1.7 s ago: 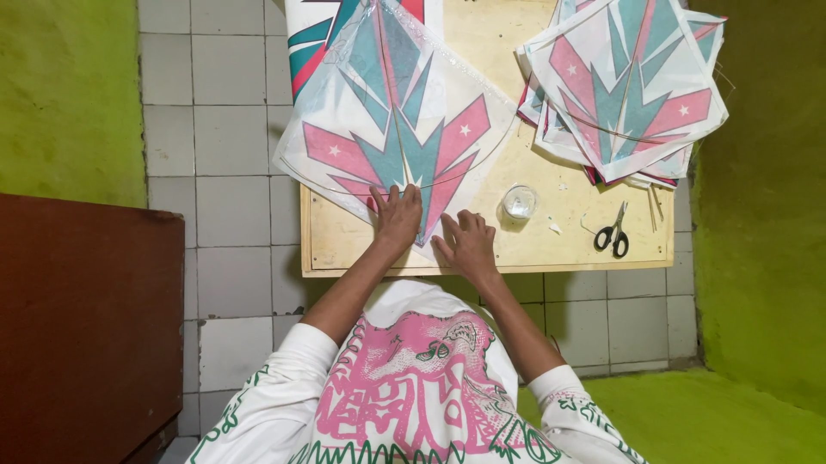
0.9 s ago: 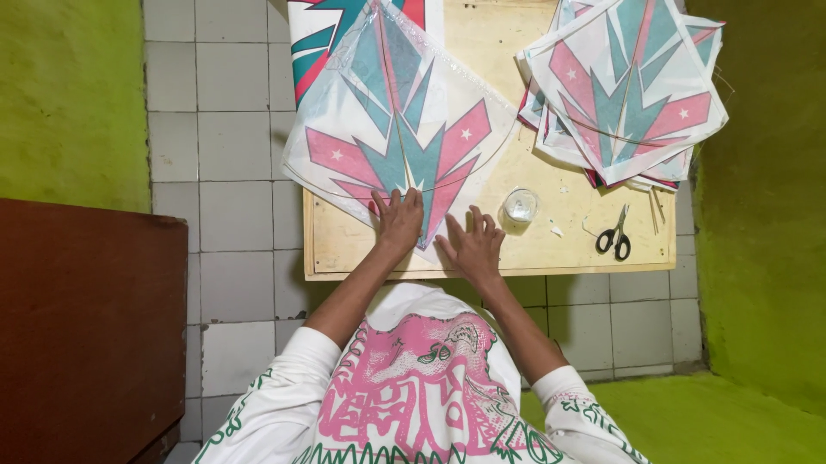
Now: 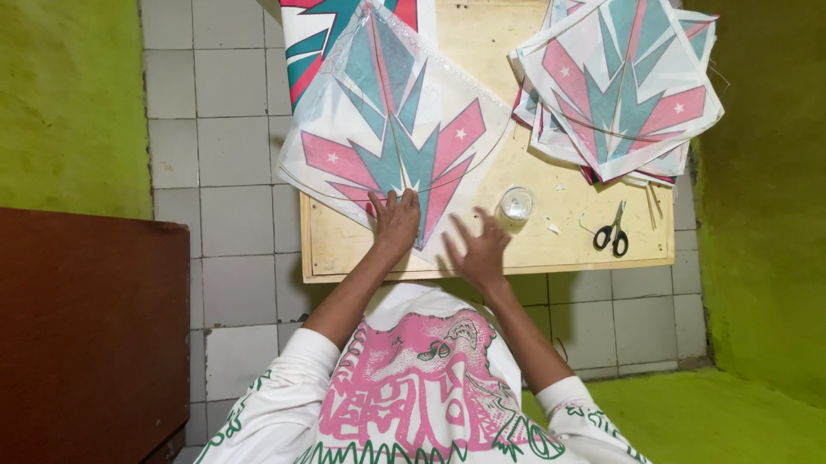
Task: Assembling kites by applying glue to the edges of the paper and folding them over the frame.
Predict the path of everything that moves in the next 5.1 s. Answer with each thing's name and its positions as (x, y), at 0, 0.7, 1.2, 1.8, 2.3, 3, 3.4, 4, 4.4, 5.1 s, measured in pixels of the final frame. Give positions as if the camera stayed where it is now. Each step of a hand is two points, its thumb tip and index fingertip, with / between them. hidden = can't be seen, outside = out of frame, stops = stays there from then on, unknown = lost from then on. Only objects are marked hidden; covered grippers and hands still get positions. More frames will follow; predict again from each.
left hand: (411, 232)/(412, 198) (417, 221)/(433, 192) (426, 210)/(438, 193) (431, 209)/(431, 196) (435, 212)/(430, 197) (436, 200)/(433, 202) (434, 196)/(434, 200) (436, 199)/(435, 202) (432, 212)/(430, 197) (443, 207)/(436, 188)
right hand: (446, 235)/(451, 218) (498, 211)/(512, 212) (479, 220)/(491, 211) (437, 234)/(445, 216) (437, 232)/(445, 216) (439, 225)/(450, 206) (443, 222)/(452, 205) (443, 224)/(449, 208) (464, 232)/(466, 214) (513, 207)/(521, 207)

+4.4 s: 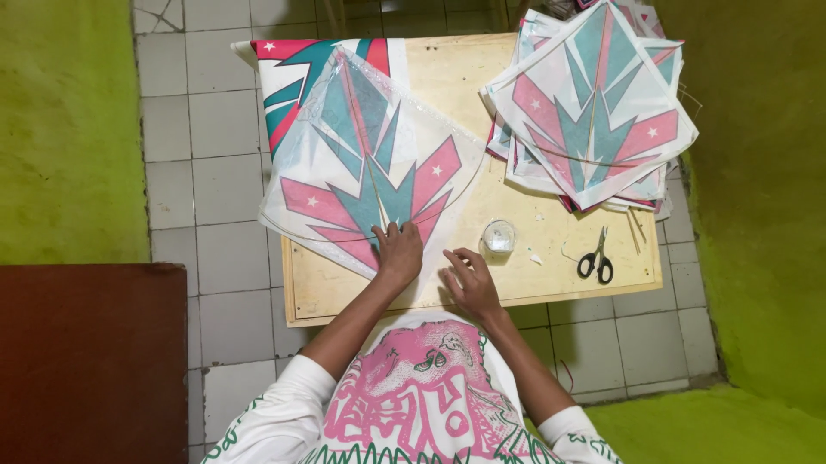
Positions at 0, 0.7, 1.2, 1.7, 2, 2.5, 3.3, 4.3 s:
right hand: (444, 270)/(445, 251) (491, 242)/(501, 240) (495, 241)/(505, 245) (503, 240)/(514, 234) (447, 264)/(445, 244) (441, 255)/(437, 237) (496, 245)/(514, 238) (492, 244)/(511, 227)

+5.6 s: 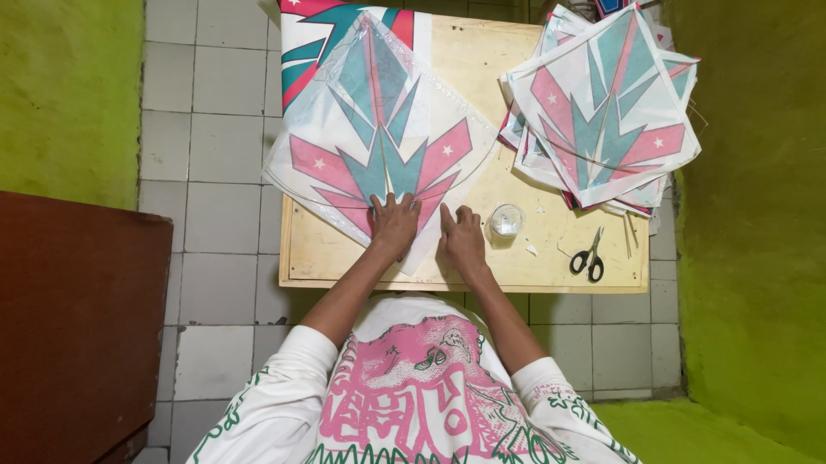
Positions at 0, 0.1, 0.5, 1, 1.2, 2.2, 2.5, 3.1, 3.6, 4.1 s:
left hand: (408, 217)/(420, 207) (407, 215)/(419, 205) (406, 217)/(419, 206) (407, 217)/(419, 206) (407, 215)/(419, 205) (391, 225)/(393, 214) (395, 229)/(391, 216) (392, 227)/(392, 209) (381, 227)/(378, 214) (416, 234)/(414, 213)
right hand: (447, 233)/(442, 207) (444, 237)/(438, 212) (442, 239)/(434, 219) (441, 242)/(435, 220) (447, 246)/(441, 224) (496, 234)/(507, 232) (496, 233)/(513, 226) (466, 242)/(470, 230) (437, 238)/(437, 218) (431, 237)/(433, 220)

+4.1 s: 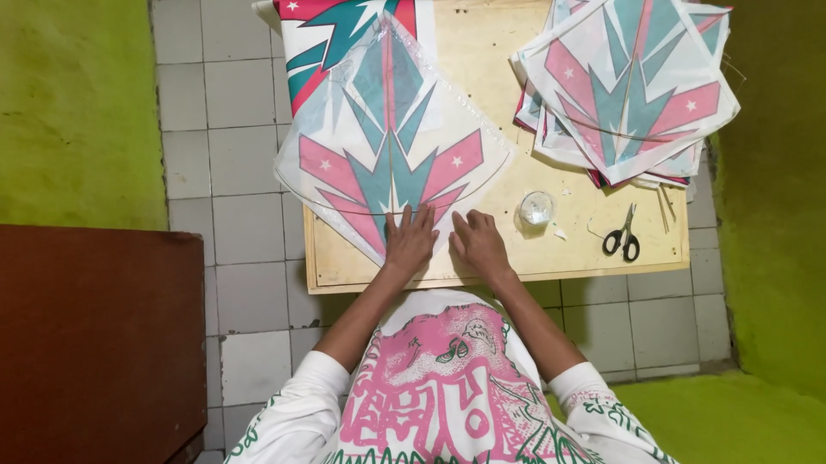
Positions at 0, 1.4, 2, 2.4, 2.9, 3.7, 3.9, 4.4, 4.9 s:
left hand: (437, 230)/(433, 209) (440, 235)/(435, 211) (429, 228)/(435, 212) (426, 227)/(433, 211) (428, 225)/(434, 212) (426, 232)/(433, 219) (425, 233)/(432, 218) (424, 236)/(429, 225) (426, 235)/(430, 226)
right hand: (453, 232)/(453, 215) (518, 228)/(541, 212) (509, 227)/(523, 214) (489, 233)/(493, 216) (469, 235)/(463, 207) (468, 237)/(463, 207) (464, 241)/(457, 213) (466, 237)/(460, 206) (472, 226)/(475, 199)

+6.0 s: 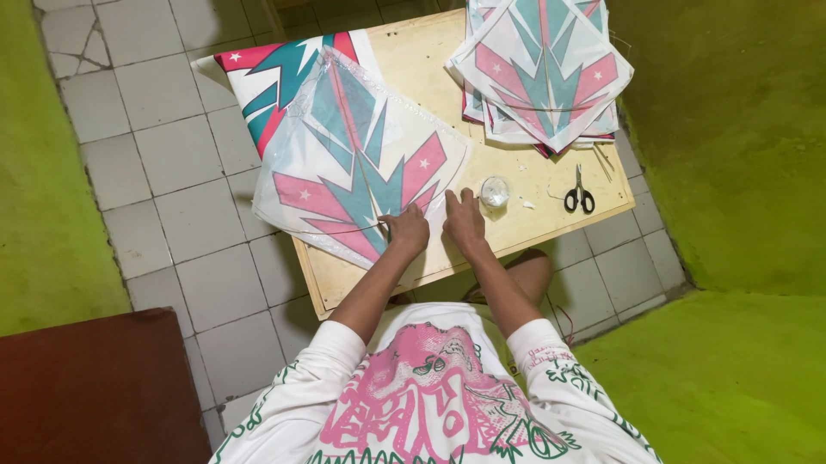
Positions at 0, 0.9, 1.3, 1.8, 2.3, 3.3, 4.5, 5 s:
left hand: (416, 230)/(416, 221) (388, 222)/(391, 216) (366, 239)/(365, 230) (376, 254)/(374, 242) (387, 255)/(384, 240) (402, 231)/(401, 223) (403, 232)/(398, 226) (408, 236)/(398, 225)
right hand: (454, 218)/(449, 192) (488, 207)/(496, 198) (487, 207)/(490, 187) (472, 212)/(479, 196) (443, 233)/(453, 215) (438, 235)/(450, 216) stops

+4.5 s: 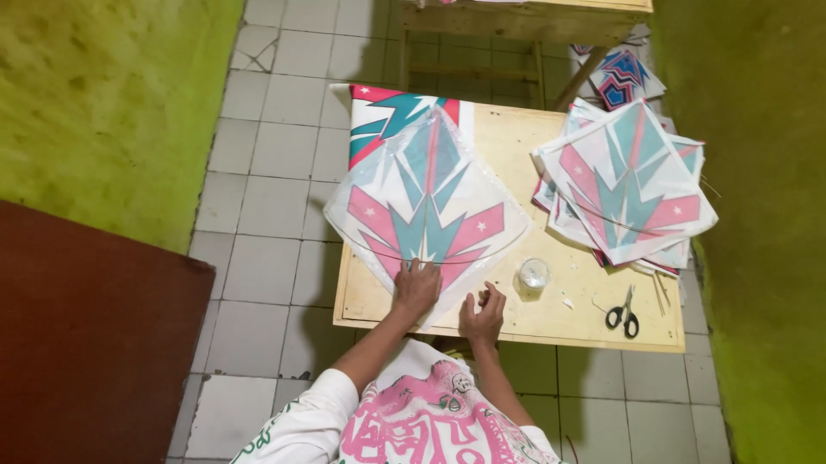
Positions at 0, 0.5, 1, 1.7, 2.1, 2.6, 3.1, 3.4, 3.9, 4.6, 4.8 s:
right hand: (470, 295)/(486, 282) (467, 294)/(483, 281) (466, 295)/(481, 282) (466, 295)/(481, 282) (465, 296)/(480, 283) (465, 295)/(481, 282) (471, 287)/(489, 272) (481, 271)/(499, 257) (477, 270)/(495, 261) stops

